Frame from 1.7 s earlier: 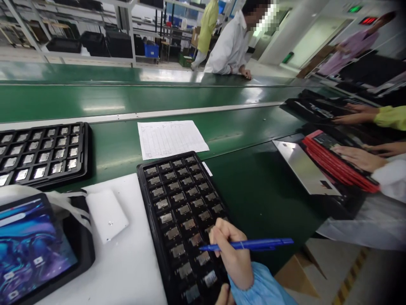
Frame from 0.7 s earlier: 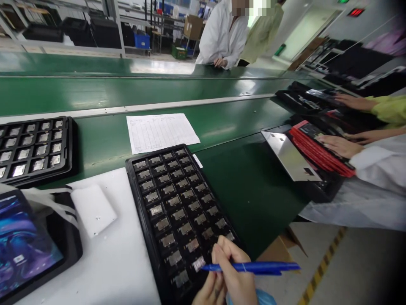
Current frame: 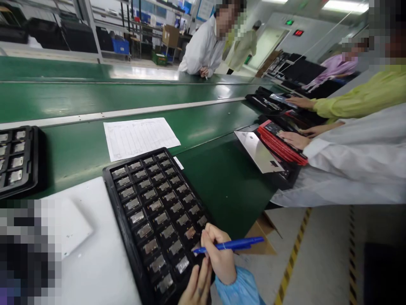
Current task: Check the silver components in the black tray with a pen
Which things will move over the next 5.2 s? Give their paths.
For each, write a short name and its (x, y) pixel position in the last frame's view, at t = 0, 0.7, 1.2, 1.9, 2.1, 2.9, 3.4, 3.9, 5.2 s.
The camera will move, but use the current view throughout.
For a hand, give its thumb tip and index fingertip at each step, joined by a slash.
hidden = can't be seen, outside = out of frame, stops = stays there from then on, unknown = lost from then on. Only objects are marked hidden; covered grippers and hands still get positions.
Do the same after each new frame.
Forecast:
blue pen: (229, 246) (218, 223) (219, 224) (225, 221) (229, 222) (231, 224) (215, 257) (210, 257) (215, 258)
left hand: (205, 289)/(212, 268) (210, 288)/(211, 271) (210, 294)/(210, 273) (212, 293)/(211, 277) (223, 294)/(214, 282) (197, 265)/(198, 248) (202, 265)/(200, 247) (199, 262)/(197, 245) (199, 260)/(194, 245)
right hand: (203, 228)/(212, 249) (195, 211)/(204, 228) (198, 212)/(208, 228) (201, 212)/(212, 228) (206, 208)/(213, 226) (227, 206)/(212, 220) (206, 245)/(198, 238) (202, 248)/(195, 240) (205, 242)/(194, 237)

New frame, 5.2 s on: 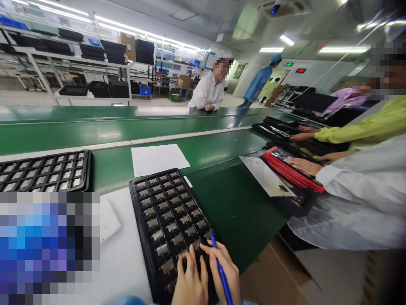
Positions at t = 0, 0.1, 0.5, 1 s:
blue pen: (221, 269) (223, 268) (214, 256) (210, 254)
left hand: (208, 276)/(202, 258) (207, 276)/(202, 257) (206, 272)/(198, 238) (208, 273)/(199, 238)
right hand: (212, 253)/(202, 248) (214, 253)/(204, 247) (203, 235)/(195, 233) (201, 233)/(193, 234)

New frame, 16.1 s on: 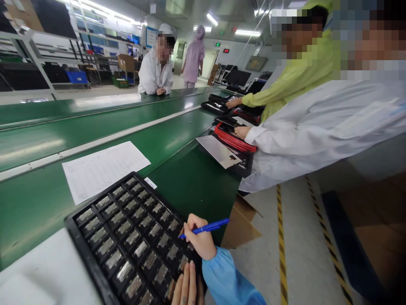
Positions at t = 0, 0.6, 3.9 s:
blue pen: (204, 229) (222, 237) hidden
right hand: (185, 223)/(193, 234) (198, 226)/(207, 240) unknown

